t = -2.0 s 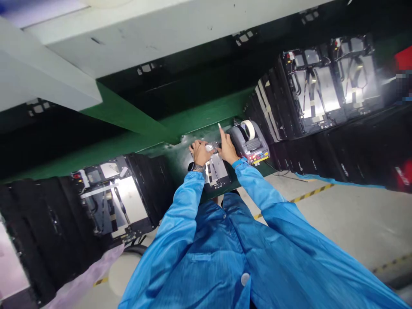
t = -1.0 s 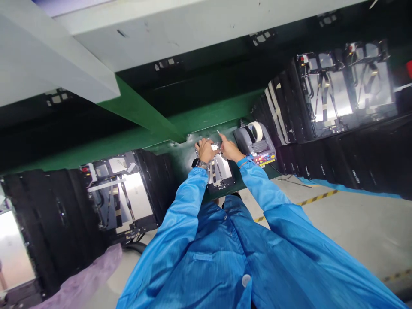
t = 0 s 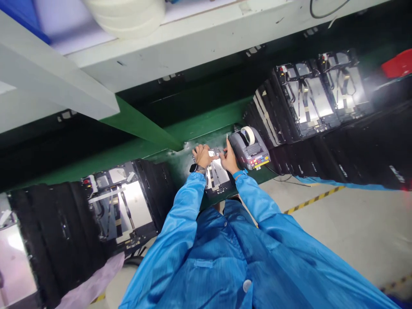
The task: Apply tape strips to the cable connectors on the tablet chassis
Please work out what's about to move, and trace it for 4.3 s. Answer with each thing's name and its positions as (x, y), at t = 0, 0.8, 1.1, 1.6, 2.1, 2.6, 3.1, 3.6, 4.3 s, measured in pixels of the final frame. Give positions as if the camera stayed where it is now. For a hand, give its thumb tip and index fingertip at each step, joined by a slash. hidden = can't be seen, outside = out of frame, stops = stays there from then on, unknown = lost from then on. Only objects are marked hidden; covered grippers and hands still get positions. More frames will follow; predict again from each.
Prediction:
short white tape strip: (227, 136) (197, 151) (197, 153) (191, 155) (199, 154) (200, 161) stops
left hand: (218, 156)/(211, 150) (199, 166)/(196, 163) (198, 166)/(196, 163) (198, 165)/(196, 164) (199, 165)/(195, 162) (199, 165)/(194, 163) (199, 165)/(198, 162) stops
right hand: (223, 154)/(227, 139) (205, 163)/(198, 152) (205, 162)/(197, 153) (202, 160)/(192, 155) (206, 163)/(198, 153) (202, 170)/(200, 162) (206, 166)/(201, 163) (207, 164)/(202, 163) (207, 167)/(204, 166)

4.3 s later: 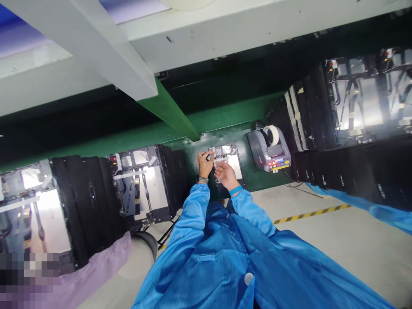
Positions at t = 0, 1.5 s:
tablet chassis with silver plate and ribbon cables: (227, 167) (228, 178)
left hand: (213, 157)/(214, 153) (220, 184)/(212, 174)
right hand: (221, 161)/(218, 159) (240, 191)/(243, 176)

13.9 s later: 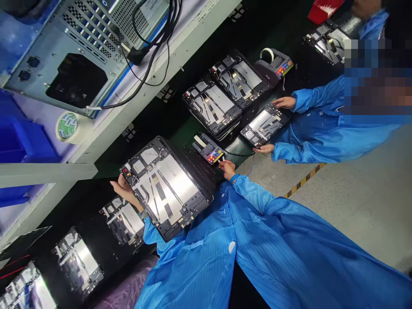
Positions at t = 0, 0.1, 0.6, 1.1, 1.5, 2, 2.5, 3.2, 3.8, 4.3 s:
short white tape strip: (220, 160) (220, 162) (208, 146) (138, 136) (139, 138) (150, 151) (153, 152) (156, 152) hidden hidden
short white tape strip: (223, 158) (223, 158) (217, 129) (136, 116) (136, 118) (137, 122) (136, 131) (143, 118) (117, 135) (104, 168)
left hand: (136, 163)/(137, 159) (114, 175)/(120, 164) (149, 155)/(141, 139) (156, 156)/(156, 141) (156, 158)/(156, 141) (155, 156)/(158, 141) (154, 158)/(158, 144) (154, 159)/(157, 145) (98, 176)/(99, 155) (126, 185)/(112, 171)
right hand: (219, 160)/(224, 160) (218, 161)/(224, 161) (214, 150)/(219, 136) (157, 149)/(133, 121) (161, 150)/(130, 124) (153, 146)/(133, 129) (159, 155)/(130, 138) (153, 147)/(143, 123) (134, 163)/(107, 145) (124, 178)/(93, 177)

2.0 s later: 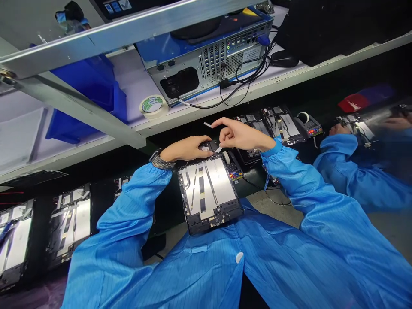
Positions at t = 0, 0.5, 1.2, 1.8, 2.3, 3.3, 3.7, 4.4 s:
short white tape strip: (208, 124) (200, 130) (209, 124) (194, 128) (166, 146) (183, 158) (187, 160) (184, 159)
left hand: (213, 154)/(213, 144) (213, 155)/(213, 147) (214, 156)/(212, 147) (178, 151)/(181, 136) (178, 167)/(171, 151) (181, 165)/(173, 149) (180, 165)/(182, 159) (179, 166)/(177, 154)
right hand: (218, 147)/(210, 129) (213, 155)/(200, 134) (214, 147)/(210, 127) (203, 153)/(195, 132) (183, 160)/(165, 150) (194, 167)/(180, 165) (204, 161)/(189, 163) (196, 157)/(181, 163)

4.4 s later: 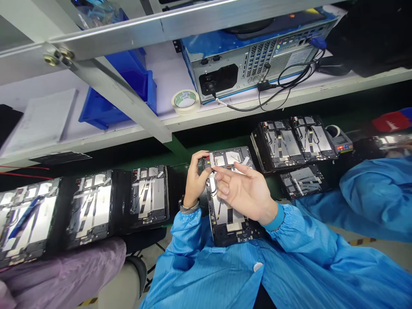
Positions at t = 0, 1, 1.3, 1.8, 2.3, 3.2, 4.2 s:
left hand: (209, 167)/(209, 155) (208, 168)/(212, 164) (209, 168)/(212, 165) (209, 169)/(213, 164) (213, 165)/(212, 161) (208, 171)/(201, 157) (135, 205)/(135, 200)
right hand: (234, 163)/(219, 168) (232, 168)/(216, 172) (230, 176)/(217, 172) (227, 168)/(216, 166) (230, 163)/(221, 164) (265, 196)/(261, 178) (161, 219)/(170, 191)

